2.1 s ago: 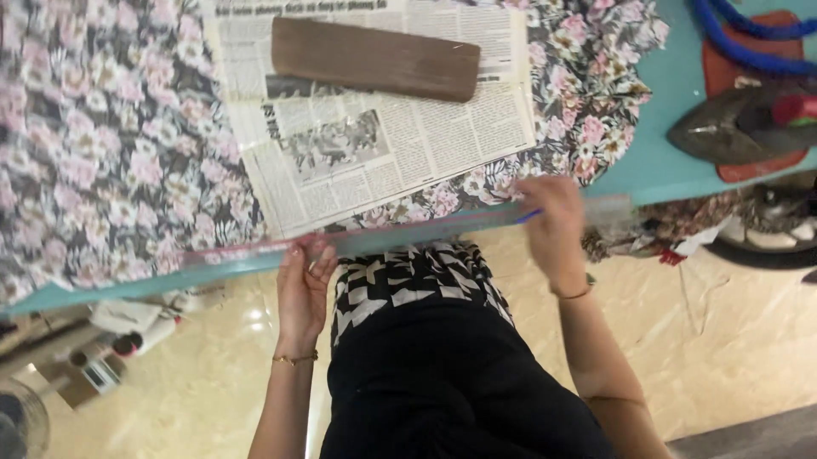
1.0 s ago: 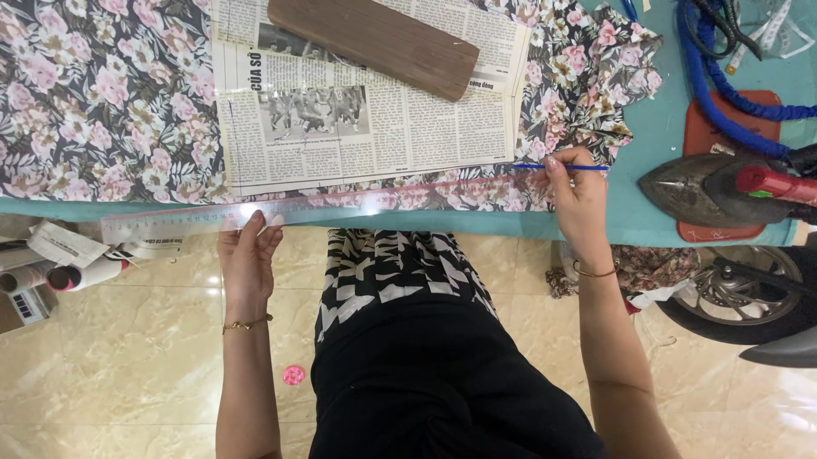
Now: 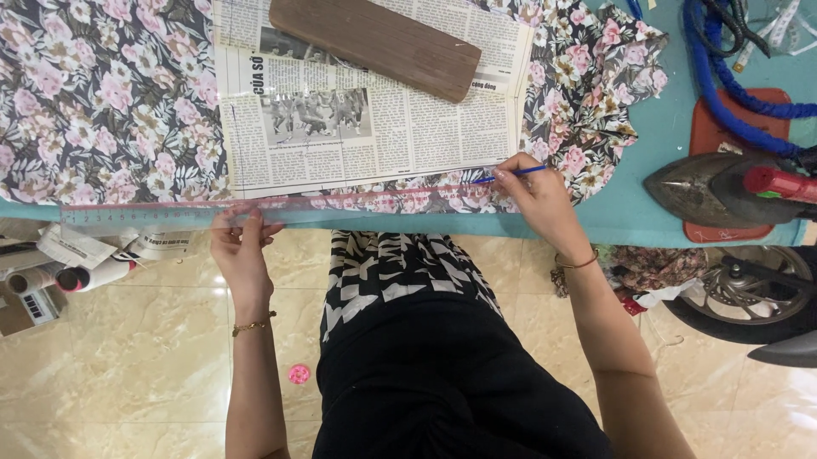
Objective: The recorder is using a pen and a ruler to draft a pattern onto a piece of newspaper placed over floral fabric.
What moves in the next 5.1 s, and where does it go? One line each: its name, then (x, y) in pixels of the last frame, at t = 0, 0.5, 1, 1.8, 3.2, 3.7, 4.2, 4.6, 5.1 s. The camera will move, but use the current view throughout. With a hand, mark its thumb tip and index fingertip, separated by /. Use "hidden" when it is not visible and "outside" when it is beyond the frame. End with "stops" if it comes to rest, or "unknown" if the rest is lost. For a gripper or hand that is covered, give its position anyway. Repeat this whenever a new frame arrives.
clear ruler with red markings: (300, 208) (303, 207) (315, 211) (323, 209) (297, 217) (303, 217) (296, 217) (295, 219) (306, 179)
thin blue pen: (511, 175) (556, 173) (430, 175) (363, 189) (399, 184) (398, 181) (266, 186) (374, 174) (406, 183)
left hand: (254, 213)/(250, 210) (258, 212)/(254, 209) (262, 213)/(257, 212) (270, 217)/(265, 214) (271, 220)/(273, 230) (272, 218)/(276, 231) (273, 219)/(276, 233) (261, 230)/(274, 236) (230, 201)/(225, 213)
right hand: (501, 173)/(500, 175) (542, 170)/(548, 173) (414, 181)/(418, 185) (358, 194)/(366, 193) (389, 191)/(392, 190) (392, 188)/(397, 183) (265, 201)/(283, 192) (371, 173)/(363, 176) (399, 194)/(383, 157)

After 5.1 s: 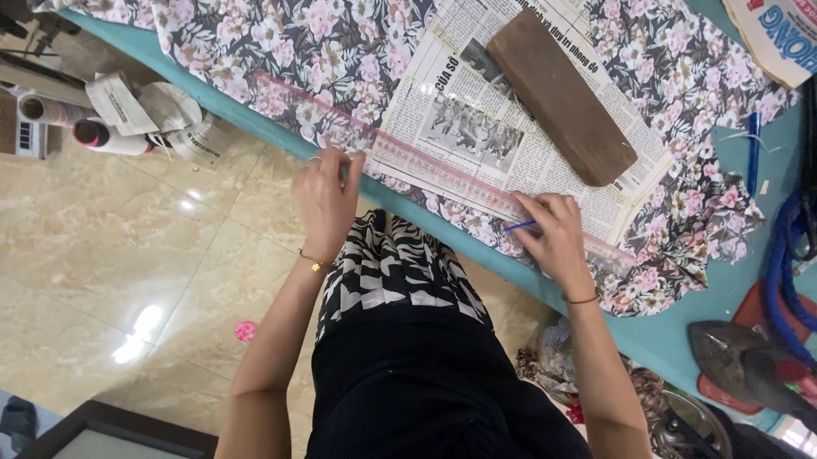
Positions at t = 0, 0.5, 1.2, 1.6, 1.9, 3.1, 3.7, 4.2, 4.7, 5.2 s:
clear ruler with red markings: (440, 176) (442, 179) (451, 179) (456, 186) (459, 189) (459, 187) (467, 188) (471, 195) stops
thin blue pen: (523, 226) (526, 227) (531, 226) (528, 228) (529, 229) (529, 239) (526, 229) (536, 228) (540, 223) (536, 221)
left hand: (362, 159)/(347, 165) (373, 178)/(373, 147) (368, 175)/(372, 147) (361, 174)/(366, 157) (379, 193)/(384, 177) (376, 187)/(382, 161) (374, 169)/(380, 159) (379, 176)/(383, 162) stops
right hand: (509, 231)/(517, 194) (509, 233)/(519, 206) (508, 232)/(528, 207) (512, 236)/(535, 213) (511, 237)/(534, 214) (515, 242)/(536, 217) (513, 229)/(540, 209) (519, 235)/(551, 218) (522, 239)/(556, 224) (520, 235)/(547, 220)

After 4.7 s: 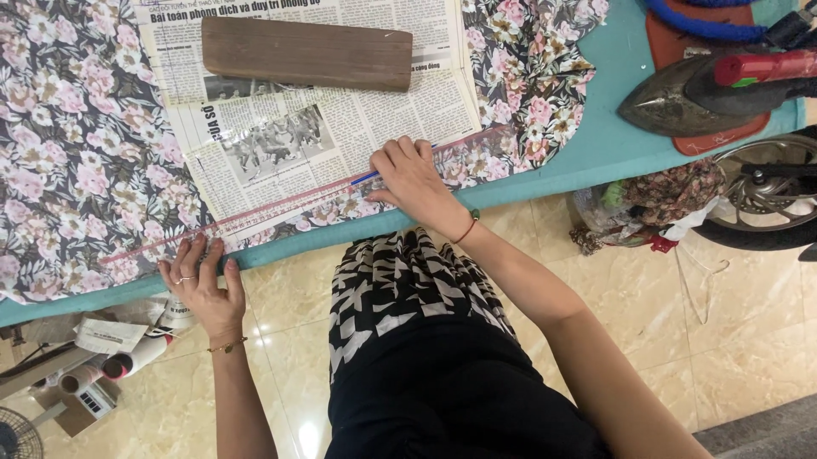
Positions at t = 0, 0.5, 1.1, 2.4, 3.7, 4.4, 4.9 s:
thin blue pen: (366, 179) (366, 178) (368, 180) (275, 255) (390, 180) stops
left hand: (232, 258)/(222, 244) (232, 255)/(221, 243) (228, 252)/(221, 239) (232, 236)/(240, 220) (237, 240)/(215, 217) (237, 244)/(213, 221) (233, 241)/(206, 216)
right hand: (368, 203)/(377, 167) (366, 200)/(374, 169) (358, 188)/(363, 165) (270, 255)/(267, 252) (367, 192)/(373, 191) stops

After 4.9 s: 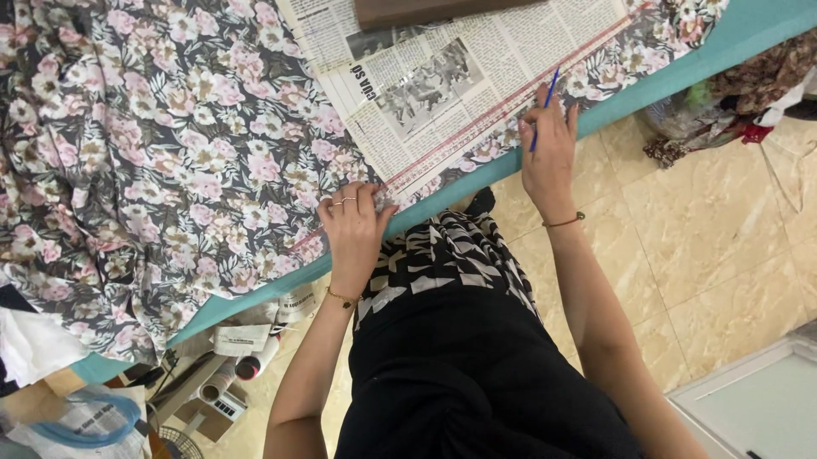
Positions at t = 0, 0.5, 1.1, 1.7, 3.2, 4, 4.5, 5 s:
thin blue pen: (544, 108) (544, 110) (548, 112) (547, 112) (477, 202) (472, 199) (422, 217) (391, 235)
left hand: (396, 208)/(372, 187) (397, 209)/(374, 186) (401, 208)/(384, 184) (402, 209)/(386, 184) (404, 183)/(434, 172) stops
right hand: (523, 124)/(526, 123) (526, 122)/(527, 123) (527, 125)/(530, 126) (527, 125)/(528, 125) (462, 202)/(460, 194) (461, 196)/(457, 198) (420, 220)/(416, 218) (384, 247)/(387, 238)

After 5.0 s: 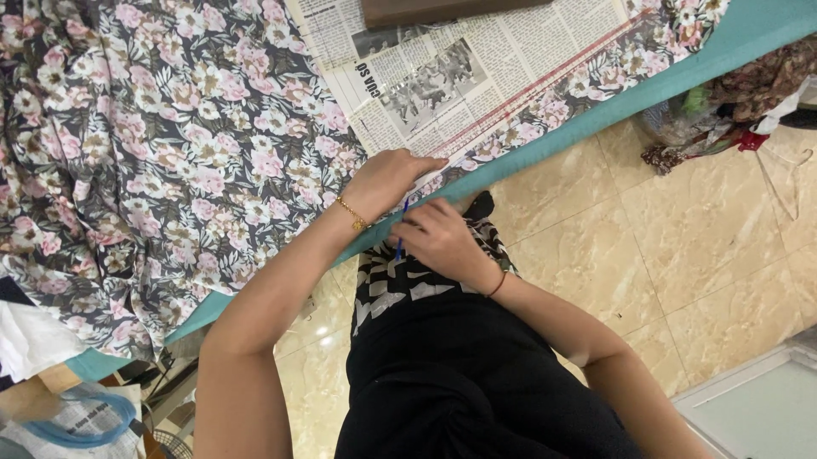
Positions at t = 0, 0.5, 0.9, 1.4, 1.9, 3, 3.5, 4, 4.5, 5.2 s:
clear ruler with red markings: (475, 136) (473, 129) (503, 114) (512, 109) (531, 100) (588, 64) (616, 51) (608, 55) (467, 145) (491, 164)
thin blue pen: (402, 229) (547, 133) (543, 148) (486, 187) (590, 118) (658, 81) (640, 99) (598, 120) (616, 160) (582, 205)
left hand: (411, 178)/(444, 162) (428, 164)/(440, 166) (485, 131)/(523, 107) (492, 131)/(521, 118) (510, 113)/(552, 101) (567, 81)/(613, 67) (579, 79)/(617, 69) (576, 79)/(618, 69) (548, 111)/(551, 79) (475, 176)/(463, 174)
right hand: (395, 241)/(398, 232) (541, 129)/(536, 124) (531, 142)/(522, 141) (493, 172)/(488, 171) (578, 115)/(574, 114) (645, 71)/(639, 71) (623, 91)/(624, 89) (589, 104)/(602, 105) (598, 152)/(598, 146) (571, 192)/(558, 188)

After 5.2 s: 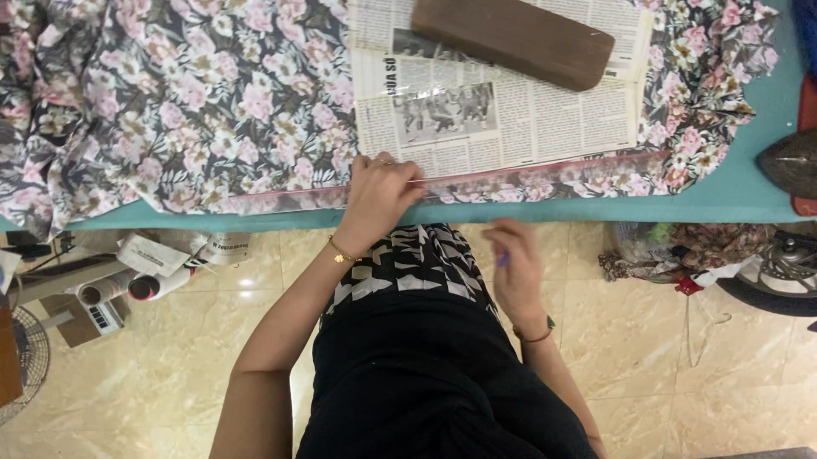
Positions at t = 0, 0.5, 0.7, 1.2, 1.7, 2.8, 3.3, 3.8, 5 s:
clear ruler with red markings: (444, 187) (379, 212) (376, 224) (401, 192) (570, 81) outside outside outside outside
thin blue pen: (503, 259) (541, 246) (473, 253) (489, 222) (638, 123) outside outside outside outside
left hand: (425, 192)/(415, 185) (357, 217)/(352, 202) (347, 232)/(342, 217) (368, 200)/(354, 174) (439, 75)/(425, 35) outside outside outside outside
right hand: (499, 244)/(490, 235) (507, 229)/(557, 199) (448, 250)/(467, 208) (469, 211)/(483, 176) (607, 120)/(636, 82) outside outside outside outside

